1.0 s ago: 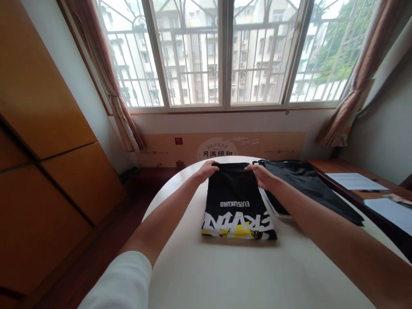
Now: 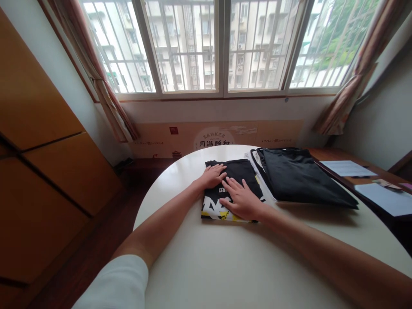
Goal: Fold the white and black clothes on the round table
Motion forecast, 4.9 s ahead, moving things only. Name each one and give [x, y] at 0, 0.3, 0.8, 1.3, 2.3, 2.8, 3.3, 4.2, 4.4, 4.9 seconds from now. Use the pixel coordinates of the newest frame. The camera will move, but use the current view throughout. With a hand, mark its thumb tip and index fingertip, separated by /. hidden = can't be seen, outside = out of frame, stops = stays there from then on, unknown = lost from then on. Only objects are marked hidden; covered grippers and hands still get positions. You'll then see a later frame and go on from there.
black T-shirt with white and yellow print: [233, 189] [235, 190] [235, 189] [238, 197] [234, 205] [316, 173] [304, 174] [307, 179] stops
left hand: [226, 174]/[228, 168] [220, 170]/[214, 163] [215, 167]/[205, 161] [219, 167]/[214, 170] [219, 168]/[221, 166] [286, 130]/[284, 128] [277, 159]/[272, 158] [252, 205]/[253, 205] [243, 218]/[245, 219] [246, 219]/[247, 220]
right hand: [220, 201]/[221, 183] [223, 244]/[213, 215] [211, 231]/[207, 203] [211, 284]/[198, 228] [240, 172]/[240, 170] [320, 133]/[319, 124] unknown

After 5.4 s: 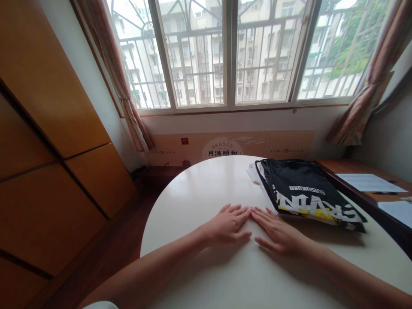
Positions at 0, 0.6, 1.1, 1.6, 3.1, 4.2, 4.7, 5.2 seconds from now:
black T-shirt with white and yellow print: [306, 191] [306, 191] [306, 191] [306, 191] [306, 191] [267, 184] [258, 208] [221, 192]
left hand: [252, 234]/[254, 210] [259, 247]/[257, 211] [258, 249]/[257, 211] [258, 250]/[257, 211] [247, 227]/[240, 231] [260, 229]/[257, 221] [242, 196]/[242, 195] [228, 144]/[229, 148]
right hand: [254, 239]/[247, 215] [254, 243]/[249, 212] [253, 244]/[250, 212] [253, 245]/[250, 212] [280, 203]/[281, 209] [271, 167]/[271, 170] [231, 169]/[230, 161] [243, 175]/[245, 175]

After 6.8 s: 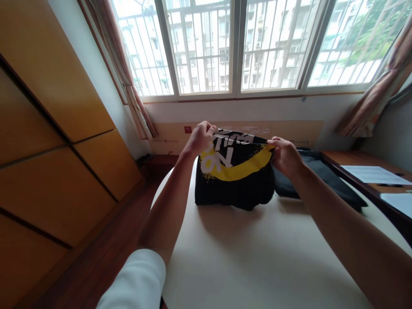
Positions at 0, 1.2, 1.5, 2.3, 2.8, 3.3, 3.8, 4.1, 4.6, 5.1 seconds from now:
black T-shirt with white and yellow print: [234, 169] [205, 161] [200, 159] [181, 168] stops
plain black garment: [315, 179] [299, 173] [306, 164] [258, 161] [251, 161] [252, 163] [250, 161] [257, 170] [249, 160] [201, 130]
left hand: [215, 125]/[212, 132] [216, 165]/[210, 153] [216, 156]/[211, 151] [245, 121]/[233, 137] unknown
right hand: [267, 142]/[270, 141] [306, 162]/[304, 160] [303, 131]/[303, 132] unknown

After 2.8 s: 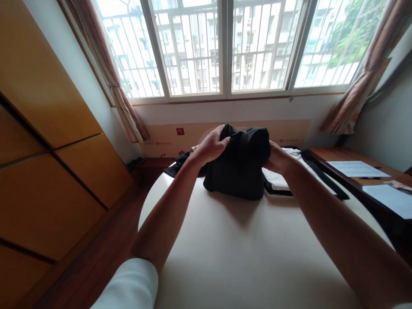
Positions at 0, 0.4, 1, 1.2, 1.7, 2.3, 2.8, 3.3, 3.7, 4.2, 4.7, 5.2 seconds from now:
plain black garment: [237, 163] [238, 164] [237, 163] [243, 172] [233, 162] [187, 134] [201, 160] [206, 159] [196, 156] stops
off-white garment: [278, 179] [278, 179] [278, 179] [278, 179] [278, 179] [278, 179] [284, 168] [286, 167] [276, 133] hidden hidden [222, 164]
right hand: [251, 141]/[251, 148] [251, 149]/[255, 149] [276, 123]/[282, 130] [260, 123]/[267, 125] [264, 119]/[274, 123] [275, 126]/[278, 128] [286, 169]/[291, 166] [289, 156]/[288, 156] [282, 108]/[288, 109] [294, 93]/[297, 95] [311, 84]/[312, 86] [248, 162]/[240, 141]

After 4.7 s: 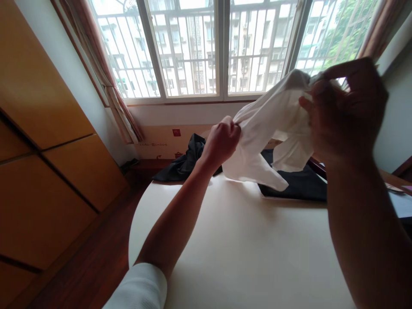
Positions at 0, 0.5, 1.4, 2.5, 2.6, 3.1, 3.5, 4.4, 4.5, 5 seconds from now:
off-white garment: hidden hidden [222, 144] [189, 134] [185, 138] [184, 158] [179, 158] stops
plain black garment: [296, 181] [296, 181] [296, 181] [296, 181] [296, 181] [282, 172] [280, 170] hidden [237, 158] [219, 159]
left hand: [240, 125]/[240, 132] [230, 118]/[224, 125] [208, 115]/[209, 121] [177, 96]/[178, 100] [193, 113]/[192, 119] [202, 165]/[209, 156] [212, 153]/[215, 149] [225, 103]/[223, 113] [224, 103]/[223, 114] [220, 109]/[216, 121]
right hand: [311, 84]/[312, 87] [246, 164]/[238, 142] [251, 142]/[251, 140] [251, 134]/[253, 138] [258, 144]/[264, 149] [282, 173]/[287, 172] unknown

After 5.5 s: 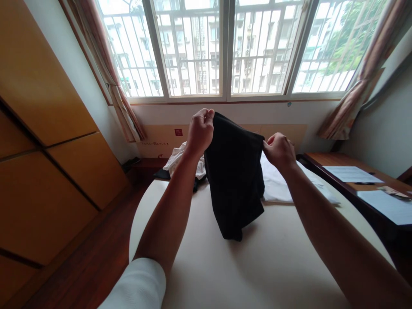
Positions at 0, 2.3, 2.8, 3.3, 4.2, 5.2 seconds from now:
plain black garment: [235, 174] [199, 174] [190, 166] stops
bright white garment: [286, 182] [286, 182] [285, 175] [280, 176] hidden hidden
left hand: [216, 106]/[209, 121] [209, 154]/[199, 142] [241, 178]/[236, 174] [250, 193]/[243, 190] [258, 158]/[244, 171] [253, 168]/[244, 168]
right hand: [259, 141]/[264, 146] [269, 163]/[273, 169] [272, 181]/[275, 179] [276, 182]/[278, 179] [274, 114]/[278, 119] [262, 120]/[261, 127]

